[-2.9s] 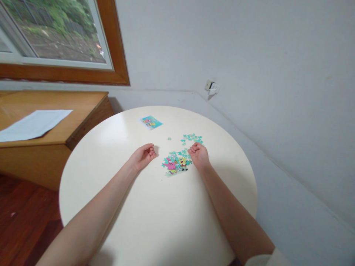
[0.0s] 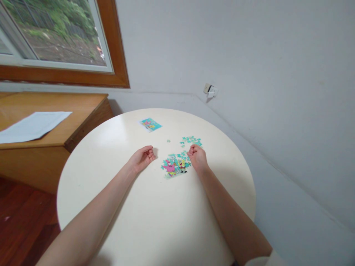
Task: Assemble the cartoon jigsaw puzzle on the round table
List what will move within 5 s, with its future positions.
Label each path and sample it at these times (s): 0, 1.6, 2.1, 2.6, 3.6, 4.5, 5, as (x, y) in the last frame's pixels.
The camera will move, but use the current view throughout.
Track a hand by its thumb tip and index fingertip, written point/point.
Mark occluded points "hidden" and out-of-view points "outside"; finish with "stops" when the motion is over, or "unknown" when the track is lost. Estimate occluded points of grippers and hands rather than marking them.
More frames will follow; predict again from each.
left hand: (152, 148)/(149, 148) (173, 173)/(177, 175) (170, 166)/(168, 173) (153, 155)/(158, 153) stops
right hand: (192, 149)/(193, 148) (190, 149)/(187, 150) (188, 150)/(184, 151) (182, 153)/(182, 150) stops

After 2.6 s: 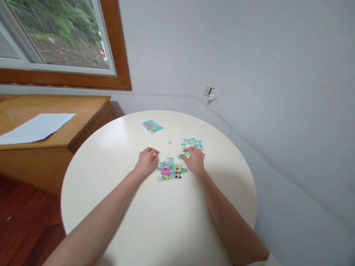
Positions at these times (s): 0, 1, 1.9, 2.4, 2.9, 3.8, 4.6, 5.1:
right hand: (183, 155)/(183, 152) (183, 154)/(182, 154) (184, 154)/(183, 154) (184, 155)/(182, 154) (188, 152)/(187, 148) (187, 151)/(190, 147) (191, 149)/(192, 145) (196, 147)/(196, 145)

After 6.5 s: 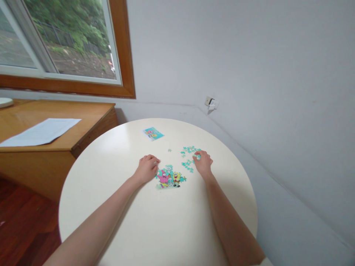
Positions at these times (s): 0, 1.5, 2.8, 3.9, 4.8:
small turquoise puzzle piece: (196, 154) (195, 153) (189, 151) (165, 162) (164, 164)
right hand: (195, 157)/(194, 155) (195, 153)/(193, 153) (191, 153)/(186, 151) (166, 163)/(165, 163) (165, 165)/(164, 165)

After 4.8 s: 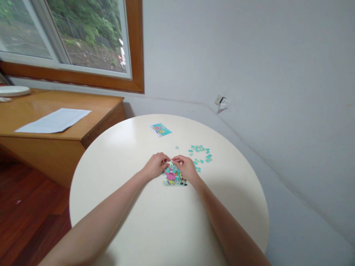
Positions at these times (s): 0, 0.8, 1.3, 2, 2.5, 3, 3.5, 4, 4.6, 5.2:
left hand: (167, 164)/(170, 163) (166, 164)/(169, 164) (165, 163)/(169, 166) (163, 164)/(171, 165) (164, 165)/(173, 166) (174, 171)/(178, 165) (174, 176)/(178, 168) stops
right hand: (173, 162)/(171, 162) (173, 163)/(171, 160) (177, 163)/(172, 162) (179, 160)/(175, 160) (181, 157)/(178, 158) (186, 156)/(187, 155) (193, 154)/(193, 153) (192, 154)/(191, 155) stops

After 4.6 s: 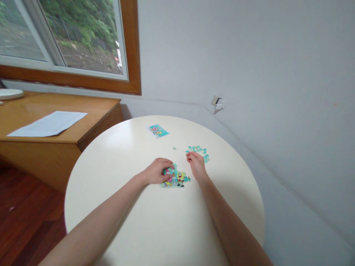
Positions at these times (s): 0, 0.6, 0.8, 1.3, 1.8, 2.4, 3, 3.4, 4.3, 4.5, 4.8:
right hand: (188, 155)/(187, 156) (188, 155)/(187, 156) (188, 155)/(187, 156) (186, 157)/(184, 157) (186, 160)/(182, 157) (186, 159)/(182, 159) (184, 159)/(180, 161) stops

